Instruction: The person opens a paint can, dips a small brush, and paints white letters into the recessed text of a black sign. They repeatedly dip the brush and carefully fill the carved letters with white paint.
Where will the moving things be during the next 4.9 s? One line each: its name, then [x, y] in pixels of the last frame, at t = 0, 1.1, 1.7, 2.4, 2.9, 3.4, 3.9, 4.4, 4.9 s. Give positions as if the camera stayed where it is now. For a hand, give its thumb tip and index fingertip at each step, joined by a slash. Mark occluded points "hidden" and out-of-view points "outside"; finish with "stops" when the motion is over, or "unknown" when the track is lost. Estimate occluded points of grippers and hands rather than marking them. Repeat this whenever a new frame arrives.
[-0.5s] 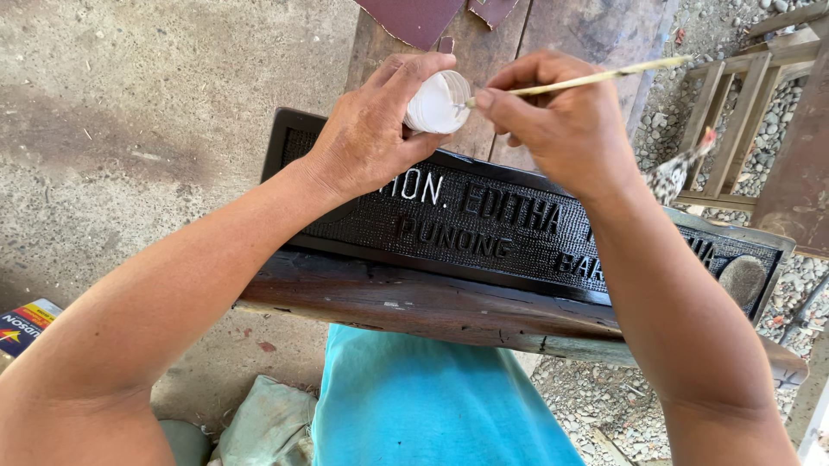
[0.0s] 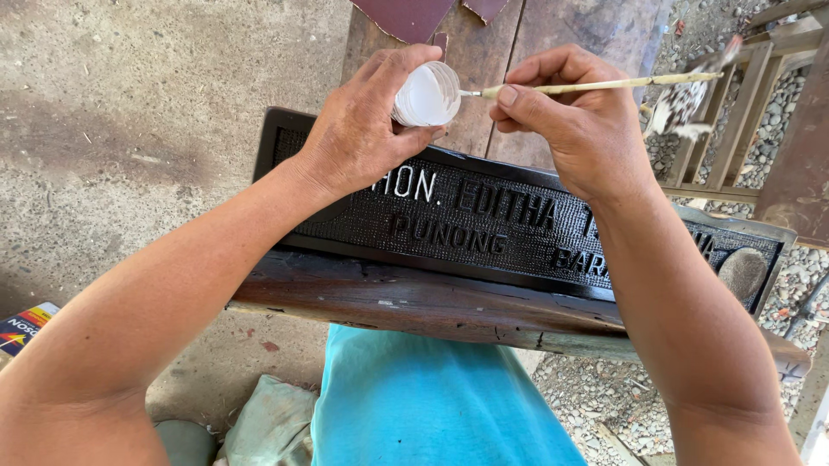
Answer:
small clear cup of white paint: [426, 96] [167, 243] stops
thin paintbrush with pale handle: [589, 87] [584, 222] [575, 225] stops
left hand: [439, 129]/[437, 54] [233, 254]/[131, 221] [238, 257]/[129, 234] [237, 258]/[125, 230] [238, 256]/[132, 234] stops
right hand: [511, 89]/[515, 80] [512, 204]/[526, 199] [499, 207]/[516, 200] [497, 203]/[514, 197] [497, 205]/[514, 199] [498, 207]/[514, 204] [495, 212]/[510, 207] stops

